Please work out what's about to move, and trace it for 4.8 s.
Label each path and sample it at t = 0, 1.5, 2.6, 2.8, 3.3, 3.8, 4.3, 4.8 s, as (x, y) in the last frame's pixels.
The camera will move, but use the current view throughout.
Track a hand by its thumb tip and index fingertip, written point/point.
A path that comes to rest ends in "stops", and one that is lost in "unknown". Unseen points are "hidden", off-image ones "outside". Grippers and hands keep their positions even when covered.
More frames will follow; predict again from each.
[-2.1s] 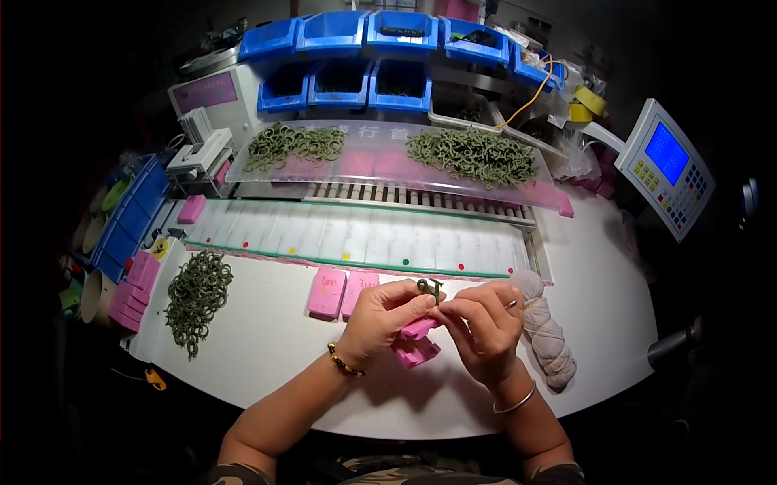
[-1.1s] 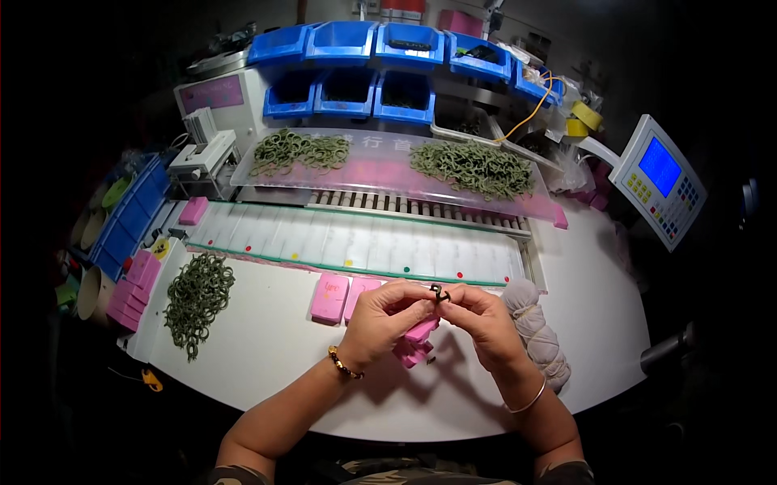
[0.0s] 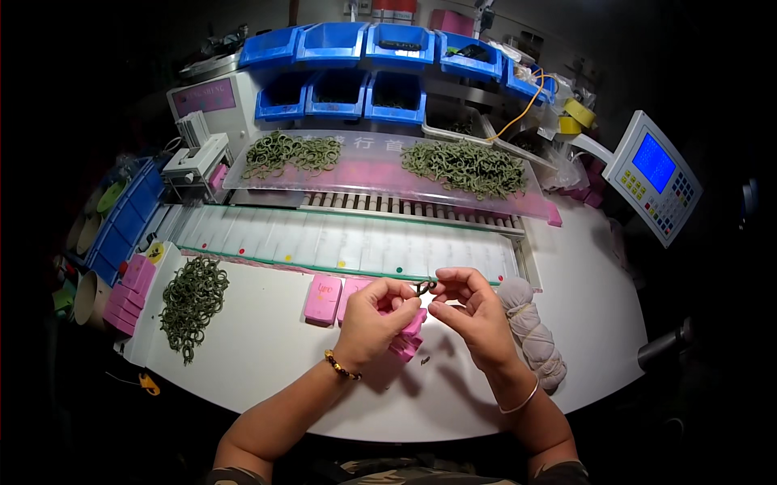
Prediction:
pink rubber mold: (407, 335) (467, 319) (431, 342) (420, 334) (404, 327) (436, 340) (405, 327) (306, 232)
tied cloth powder bag: (533, 333) (533, 333) (466, 339) (488, 315) (530, 329) stops
left hand: (413, 301)/(410, 298) (418, 283)/(432, 300) (393, 290)/(413, 294) (388, 292)/(405, 294) (367, 276)/(408, 289) (428, 330)/(423, 310) (431, 341)/(409, 310) (321, 243)/(303, 228)
right hand: (431, 306)/(439, 276) (443, 335)/(429, 320) (483, 350)/(457, 325) (492, 340)/(474, 311) (522, 327)/(512, 297) (436, 337)/(442, 315) (428, 311)/(431, 303) (380, 328)/(385, 279)

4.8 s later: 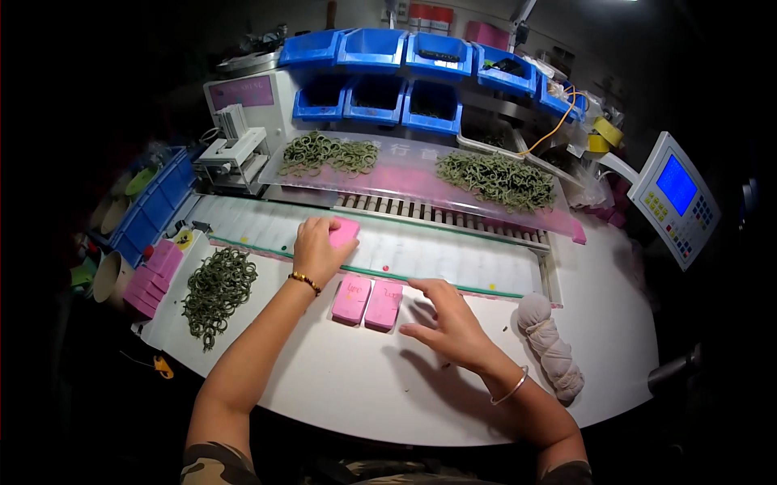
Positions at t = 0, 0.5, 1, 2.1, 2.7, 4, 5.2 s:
pink rubber mold: (344, 232) (276, 207) (276, 207) (276, 207) (276, 207) (276, 207) hidden
pink rubber mold: (384, 304) (411, 307) (439, 315) (444, 306) (453, 292) (423, 332) (433, 344)
pink rubber mold: (351, 298) (351, 298) (390, 294) stops
green wax ring: hidden hidden hidden hidden (468, 295) hidden (451, 309)
left hand: (352, 244)/(335, 228) (353, 248)/(340, 236) (396, 312)/(383, 268) (450, 326)/(453, 283) (443, 314)/(437, 268) (409, 283)/(414, 287) (438, 316)/(442, 312)
right hand: (405, 331)/(413, 284) (407, 331)/(417, 275) (436, 336)/(447, 282) (430, 349)/(458, 268) (474, 299)/(467, 269) (435, 329)/(437, 321) (452, 326)/(456, 321)

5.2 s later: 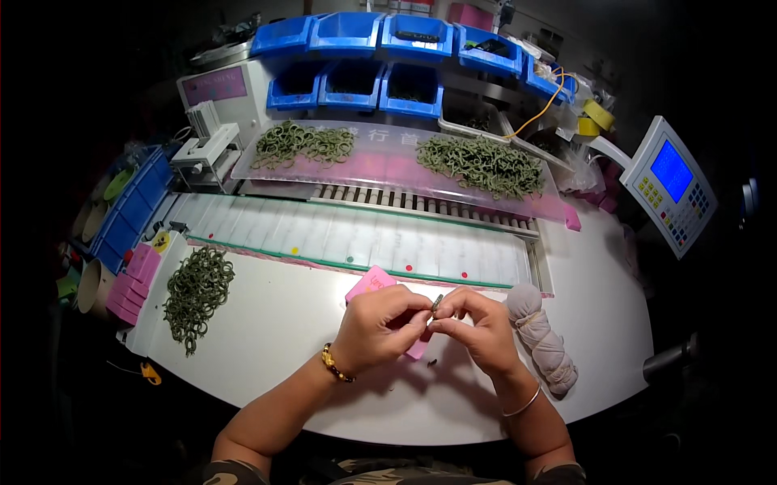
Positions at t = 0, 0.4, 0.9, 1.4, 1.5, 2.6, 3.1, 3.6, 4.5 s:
pink rubber mold: (416, 344) (415, 344) (412, 355) (408, 366) (407, 364) (405, 361) (311, 148) (416, 306) (399, 313)
green wax ring: (436, 304) (434, 300) (441, 310) (442, 306) (439, 301) (434, 301) (324, 103) hidden hidden
left hand: (421, 312)/(426, 307) (421, 314)/(420, 310) (426, 317)/(428, 312) (434, 321)/(437, 329) (432, 318)/(435, 326) (429, 318)/(423, 323) (336, 125)/(336, 141) (419, 254)/(429, 273) (396, 263)/(402, 276)
right hand: (437, 322)/(442, 316) (446, 315)/(441, 288) (443, 317)/(441, 306) (452, 297)/(441, 295) (460, 290)/(443, 290) (452, 295)/(431, 294) (452, 291)/(436, 290) (430, 331)/(416, 311) (488, 333)/(496, 295)

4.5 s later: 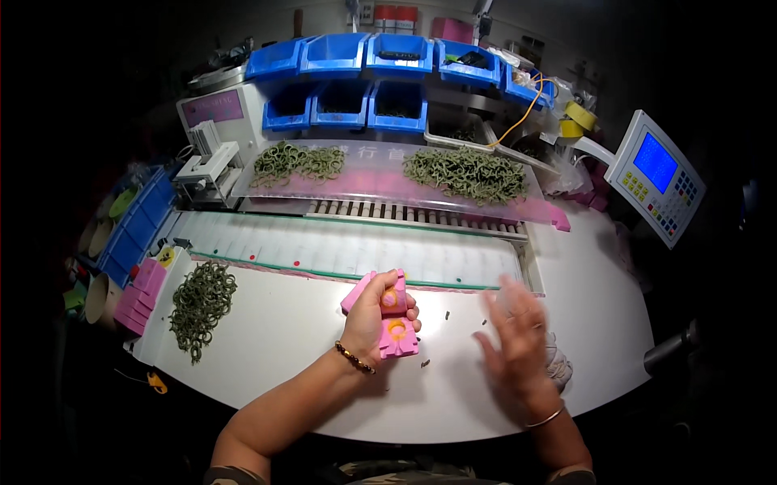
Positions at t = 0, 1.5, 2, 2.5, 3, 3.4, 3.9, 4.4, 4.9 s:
pink rubber mold: (396, 318) (417, 331) (412, 321) (391, 330) (402, 319) (442, 323) (429, 316) (305, 226) (265, 225)
pink rubber mold: (357, 293) (357, 293) (357, 293) (357, 293) (357, 293) (357, 293) (357, 293) (357, 293) (406, 304)
tied cloth powder bag: (552, 358) (478, 326) (454, 350) (449, 368) (534, 316) (546, 341) stops
left hand: (391, 270)/(398, 282) (401, 287)/(426, 293) (389, 285)/(409, 296) (366, 288)/(397, 303) (383, 281)/(410, 296) (425, 327)/(423, 310) (416, 349)/(419, 317) (318, 237)/(296, 225) (414, 325)/(405, 276)
right hand: (483, 334)/(488, 296) (474, 349)/(451, 325) (459, 370)/(432, 348) (458, 380)/(414, 362) (543, 332)/(529, 302) (438, 339)/(445, 316) (442, 319)/(440, 290) (434, 327)/(443, 278) (424, 322)/(432, 281)

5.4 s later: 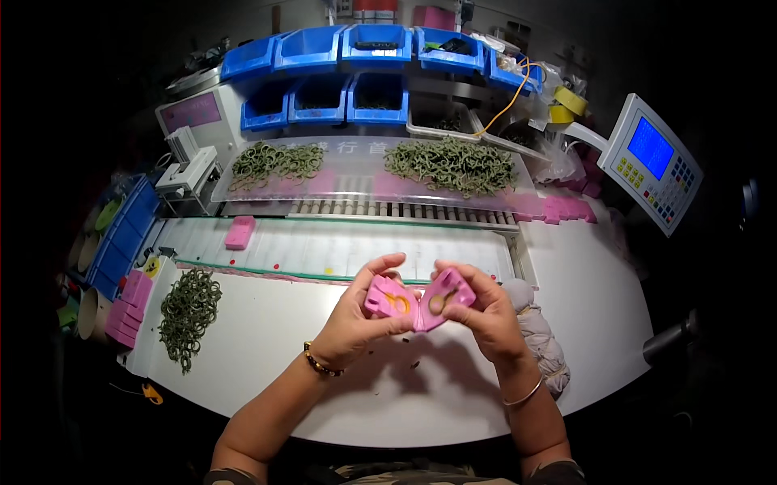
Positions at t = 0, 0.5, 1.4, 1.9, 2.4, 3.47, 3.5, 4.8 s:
pink rubber mold: (419, 301) (429, 311) (390, 339) (404, 337) (387, 344) (392, 366) (392, 368) (390, 357)
green wax ring: (437, 304) hidden hidden hidden (423, 297) (421, 311) (422, 313) (413, 298)
left hand: (412, 328)/(402, 259) (406, 296)/(414, 284) (382, 294)/(387, 306) (364, 296)/(373, 293) (364, 272)/(396, 306) (416, 328)/(415, 332) (418, 329)/(418, 334) (410, 314)/(408, 319)
right hand: (442, 310)/(438, 265) (448, 289)/(435, 264) (410, 322)/(399, 295) (390, 334)/(388, 308) (435, 307)/(441, 302) (431, 312)/(421, 296) (431, 310)/(420, 297) (441, 295)/(425, 290)

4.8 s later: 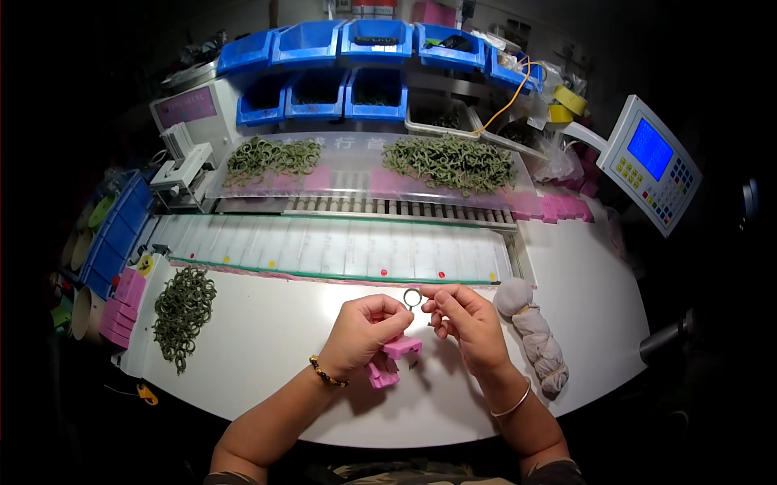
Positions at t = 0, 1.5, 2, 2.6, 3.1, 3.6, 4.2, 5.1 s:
pink rubber mold: (392, 360) (400, 312) (416, 321) (402, 323) (385, 305) (376, 322) (409, 314) (328, 257)
tied cloth powder bag: (534, 336) (534, 336) (526, 310) (497, 308) (440, 346) (452, 348) (537, 338) (537, 338)
left hand: (408, 315)/(407, 319) (399, 264)/(408, 286) (411, 282)/(419, 297) (389, 286)/(411, 290) (376, 271)/(387, 266) (357, 279)/(368, 277) (398, 291)/(409, 285) (333, 271)/(319, 251)
right hand: (440, 295)/(423, 291) (424, 353)/(406, 334) (528, 322)/(529, 280) (484, 325)/(466, 296) (446, 360)/(412, 339) (457, 363)/(423, 339) (453, 337)/(453, 295) (429, 314)/(435, 275)

